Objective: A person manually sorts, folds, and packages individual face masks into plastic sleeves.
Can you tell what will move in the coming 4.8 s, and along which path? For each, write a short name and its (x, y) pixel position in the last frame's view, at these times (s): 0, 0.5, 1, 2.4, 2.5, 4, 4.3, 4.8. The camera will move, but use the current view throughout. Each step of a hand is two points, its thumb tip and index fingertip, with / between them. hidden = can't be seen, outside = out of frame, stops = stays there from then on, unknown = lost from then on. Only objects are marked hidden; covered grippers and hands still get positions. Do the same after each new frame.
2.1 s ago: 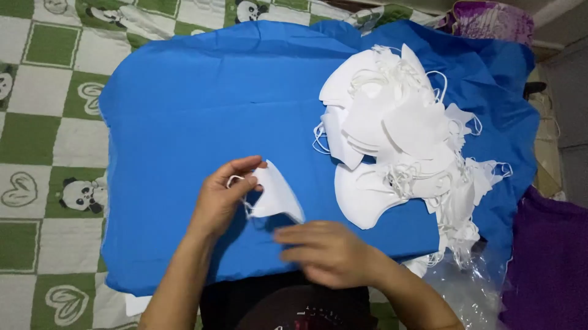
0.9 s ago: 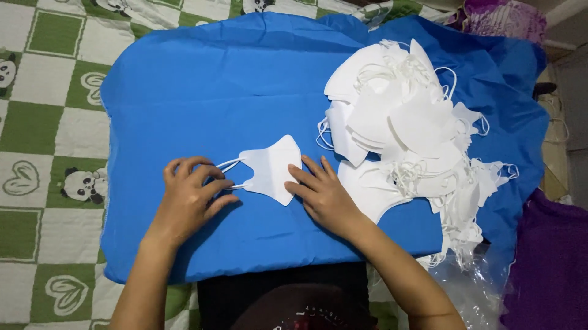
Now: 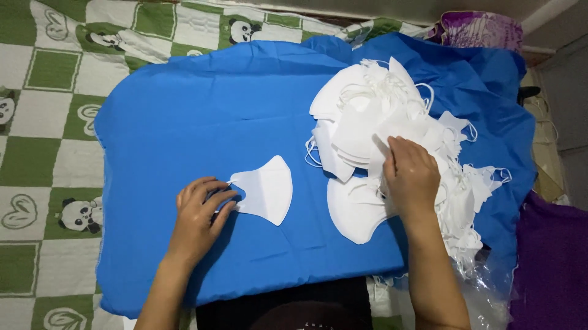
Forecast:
white folded face mask: (406, 134) (309, 194) (271, 198) (252, 188) (252, 188) (236, 188) stops
white folded face mask: (356, 130) (356, 130) (356, 130) (356, 130) (356, 130) (354, 126) (356, 130) (296, 214)
left hand: (233, 202)/(237, 195) (265, 234)/(250, 154) (249, 197)/(242, 172) (218, 203)/(216, 186) (218, 203)/(217, 187) (209, 192)/(209, 182) (215, 193)/(217, 183) (260, 217)/(266, 187)
right hand: (390, 152)/(390, 138) (343, 184)/(345, 173) (315, 196)/(311, 191) (289, 199)/(285, 197) (290, 200)/(286, 198) (347, 154)/(346, 149) (359, 158)/(361, 154) (319, 249)/(324, 239)

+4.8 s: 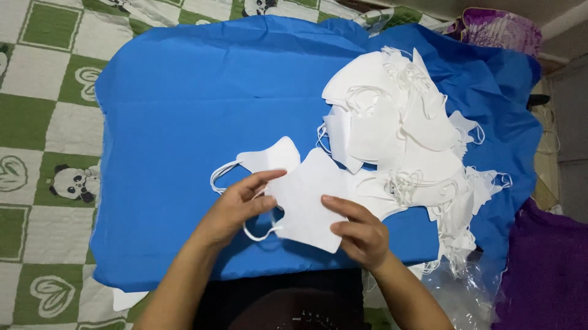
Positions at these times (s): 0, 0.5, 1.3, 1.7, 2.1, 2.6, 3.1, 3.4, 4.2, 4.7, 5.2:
white folded face mask: (308, 202) (270, 173) (271, 174) (272, 175) (272, 175) (272, 175) (272, 175) hidden hidden hidden hidden
white folded face mask: (374, 136) (374, 136) (374, 136) (374, 136) (372, 129) (367, 140) (283, 182) (268, 178) (280, 171) stops
white folded face mask: (340, 142) (340, 142) (340, 142) (340, 142) (340, 142) (340, 142) (340, 142) (340, 142) (340, 142) (340, 142) (320, 166)
left hand: (271, 202)/(277, 173) (224, 176)/(219, 162) (236, 174)/(234, 162) (236, 173)/(226, 161) (238, 176)/(228, 158) (231, 171)/(227, 158) (249, 194)/(248, 176) (226, 173)/(220, 158) (224, 167)/(215, 155) (233, 172)/(226, 156) (260, 187)/(253, 158)
right hand: (328, 239)/(335, 229) (292, 197)/(287, 191) (290, 202)/(287, 192) (352, 162)/(358, 143) (361, 159)/(361, 144) (399, 161)/(394, 155) (315, 205)/(311, 197) (294, 193)/(283, 185) (349, 165)/(347, 147) (346, 167)/(344, 162) (347, 176)/(342, 169)

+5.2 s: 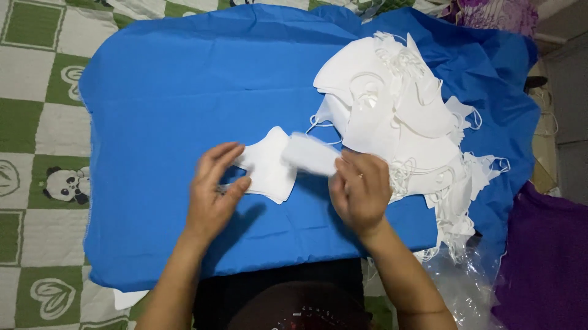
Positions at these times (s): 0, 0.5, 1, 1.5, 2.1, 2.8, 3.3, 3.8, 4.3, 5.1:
white folded face mask: (311, 154) (277, 202) (278, 175) (268, 163) (269, 164) (269, 164) (269, 164) hidden hidden hidden
white folded face mask: (371, 128) (371, 128) (371, 128) (371, 128) (371, 128) (345, 128) (286, 169) (264, 164) (270, 158) (270, 158)
left hand: (252, 179)/(244, 148) (263, 205)/(250, 139) (230, 183)/(233, 162) (222, 166)/(222, 154) (231, 163)/(210, 145) (226, 156)/(206, 133) (246, 185)/(248, 157) (218, 163)/(216, 149) (220, 163)/(209, 145) (230, 187)/(225, 168)
right hand: (340, 165)/(335, 158) (321, 216)/(310, 196) (305, 164)/(300, 144) (287, 155)/(288, 136) (349, 152)/(352, 137) (375, 159)/(375, 148) (323, 201)/(310, 192) (290, 184)/(280, 179) (354, 199)/(349, 181) (345, 208)/(345, 203)

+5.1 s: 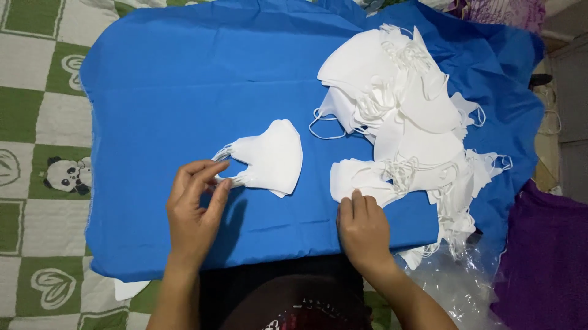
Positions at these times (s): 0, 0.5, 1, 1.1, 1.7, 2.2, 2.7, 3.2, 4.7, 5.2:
white folded face mask: (358, 182) (392, 179) (337, 185) (328, 189) (276, 157) (271, 158) stops
white folded face mask: hidden (369, 186) (369, 186) (369, 186) (369, 186) (369, 186) (369, 186) (369, 186) (274, 176) (278, 168)
left hand: (231, 183)/(226, 164) (256, 190)/(257, 169) (325, 231)/(315, 188) (300, 213)/(301, 202) (226, 159)/(219, 142) (228, 159)/(215, 140) (222, 159)/(213, 139) (230, 168)/(223, 147) (232, 174)/(229, 164) (224, 170)/(218, 162)
right hand: (346, 206)/(347, 201) (414, 184)/(426, 160) (358, 184)/(347, 162) (344, 190)/(335, 172) (298, 148)/(303, 124) (306, 159)/(310, 140) (329, 201)/(346, 180) (340, 205)/(344, 192) (306, 169)/(315, 132) (313, 154)/(311, 150)

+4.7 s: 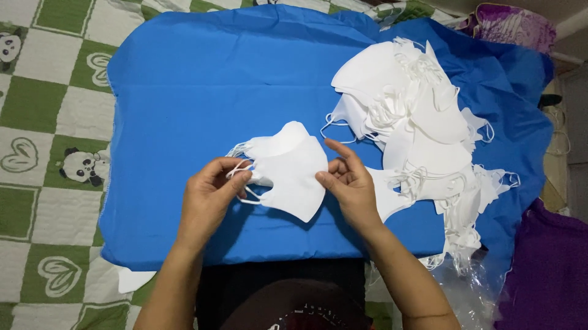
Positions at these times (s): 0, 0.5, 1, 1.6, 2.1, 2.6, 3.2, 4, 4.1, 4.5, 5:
white folded face mask: (294, 179) (299, 171) (282, 158) (283, 159) (283, 159) (283, 159) (283, 159) hidden hidden hidden hidden
white folded face mask: (384, 192) (384, 192) (384, 192) (384, 192) (369, 191) (330, 229) (296, 172) (282, 155) stops
white folded face mask: hidden hidden hidden hidden hidden hidden (365, 187) (365, 187) (365, 187) (371, 194) (316, 202)
left hand: (250, 176)/(247, 166) (242, 171)/(237, 164) (235, 163)/(229, 150) (238, 183)/(236, 169) (254, 194)/(256, 182) (253, 206)/(277, 157) (248, 174)/(247, 151) (238, 161)/(222, 138) (235, 165)/(222, 142) (262, 187)/(257, 166) (284, 211)/(285, 185)
right hand: (320, 175)/(330, 140) (328, 161)/(327, 157) (304, 153)/(297, 138) (359, 210)/(361, 193) (367, 224)/(346, 197) (362, 226)/(362, 237) (328, 178)/(319, 168) (342, 209)/(362, 179) (348, 219)/(364, 194) (378, 218)/(377, 195) (337, 194)/(334, 175)

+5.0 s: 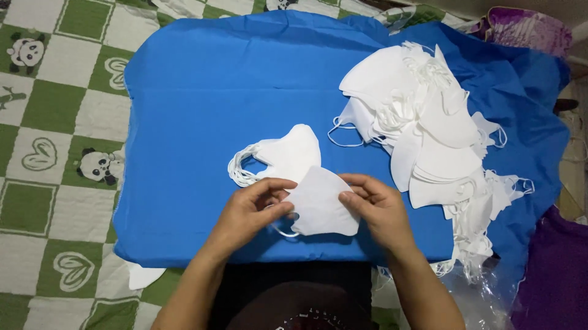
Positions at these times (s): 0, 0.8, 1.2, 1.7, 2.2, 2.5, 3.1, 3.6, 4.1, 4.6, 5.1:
white folded face mask: (322, 204) (315, 207) (296, 168) (287, 163) stops
bunch of white face masks: (372, 73) (372, 73) (372, 73) (372, 73) (372, 73) (372, 73) (364, 83) (436, 145) stops
white folded face mask: hidden hidden hidden hidden hidden hidden hidden (384, 157) (366, 160) (376, 186) (302, 169)
left hand: (289, 213)/(291, 186) (276, 215)/(277, 191) (251, 167)/(247, 151) (239, 166)/(239, 150) (250, 168)/(235, 143) (247, 162)/(233, 145) (245, 162)/(233, 147) (242, 162)/(232, 145) (243, 162)/(233, 145) (309, 224)/(294, 151) (255, 167)/(254, 153)
right hand: (342, 196)/(340, 177) (343, 215)/(337, 212) (326, 177)/(314, 171) (319, 172)/(302, 163) (380, 150)/(370, 138) (376, 107)/(379, 93) (372, 107)/(368, 102) (460, 170)/(491, 152) (384, 157)/(389, 125) (406, 197)/(405, 190) (334, 173)/(327, 155)

